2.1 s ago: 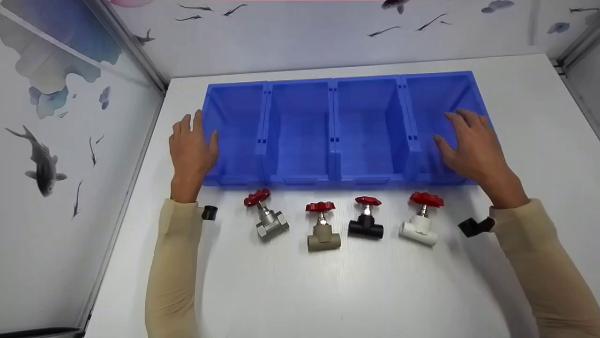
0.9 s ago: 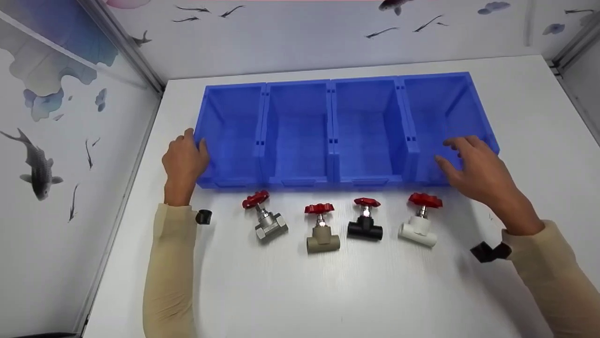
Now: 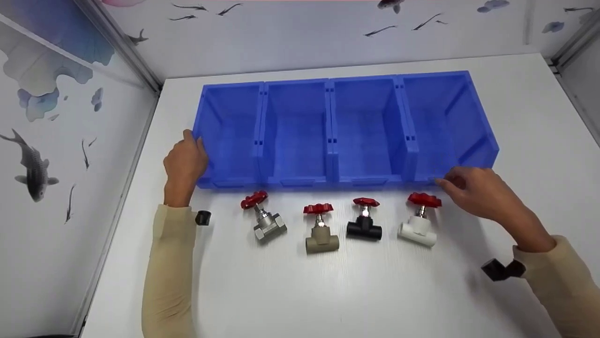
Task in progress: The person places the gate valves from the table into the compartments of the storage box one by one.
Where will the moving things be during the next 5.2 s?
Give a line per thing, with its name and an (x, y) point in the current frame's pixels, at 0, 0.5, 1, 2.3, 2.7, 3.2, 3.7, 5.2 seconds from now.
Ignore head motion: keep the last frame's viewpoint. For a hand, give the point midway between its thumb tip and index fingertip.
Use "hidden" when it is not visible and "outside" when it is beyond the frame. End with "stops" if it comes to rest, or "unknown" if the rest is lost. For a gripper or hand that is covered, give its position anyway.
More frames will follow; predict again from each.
right hand: (443, 187) (450, 203) (434, 221) (414, 210) stops

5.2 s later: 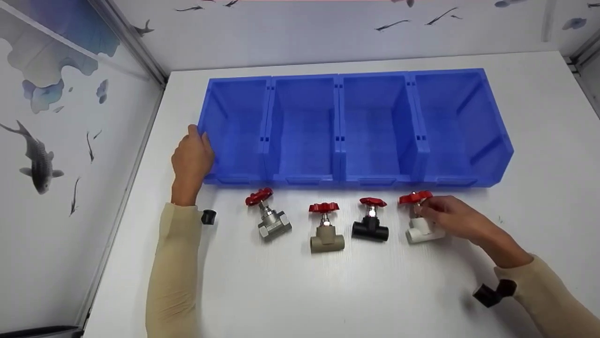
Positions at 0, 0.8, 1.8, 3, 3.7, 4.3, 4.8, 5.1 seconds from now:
white gate valve with red handwheel: (421, 219) (422, 214) (422, 207) (442, 191) (448, 180) (455, 167) (455, 158) (457, 152)
right hand: (421, 214) (419, 207) (418, 195) (435, 187) (445, 176) (452, 162) (452, 153) (452, 147)

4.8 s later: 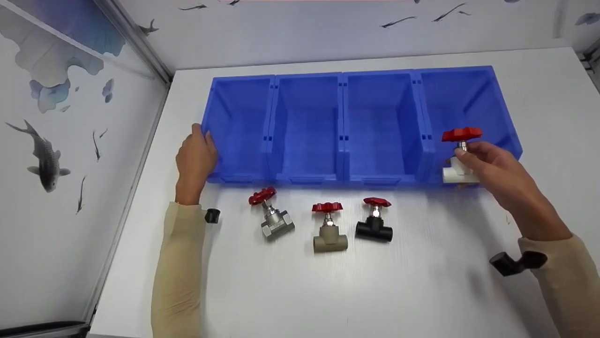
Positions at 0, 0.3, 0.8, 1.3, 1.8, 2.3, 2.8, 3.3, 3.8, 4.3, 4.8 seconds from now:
white gate valve with red handwheel: (461, 158) (463, 152) (463, 148) (463, 145) (464, 144) (462, 143) (459, 142) (455, 141) (451, 140) (447, 141) (446, 139)
right hand: (458, 153) (458, 147) (460, 141) (460, 138) (462, 137) (461, 137) (459, 135) (452, 135) (448, 135) (443, 135) (442, 134)

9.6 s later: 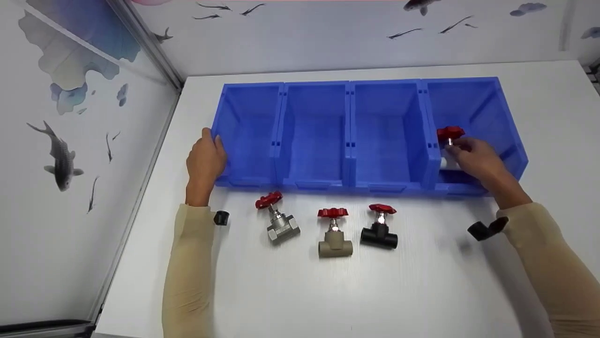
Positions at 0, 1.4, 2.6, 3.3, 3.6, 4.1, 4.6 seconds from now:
right hand: (452, 143) (451, 155) (454, 171) (437, 189) (429, 194) (417, 206) (409, 216)

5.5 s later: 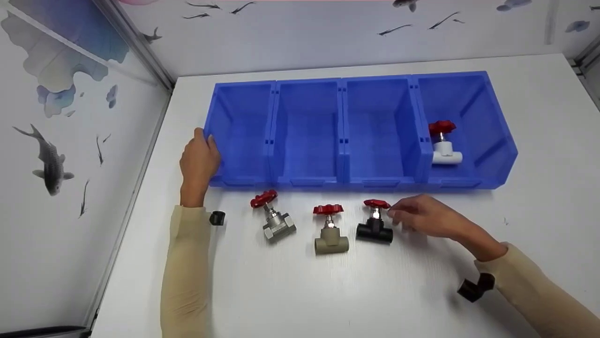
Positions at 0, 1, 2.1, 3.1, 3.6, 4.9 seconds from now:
right hand: (392, 217) (388, 217) (383, 219) (376, 227) stops

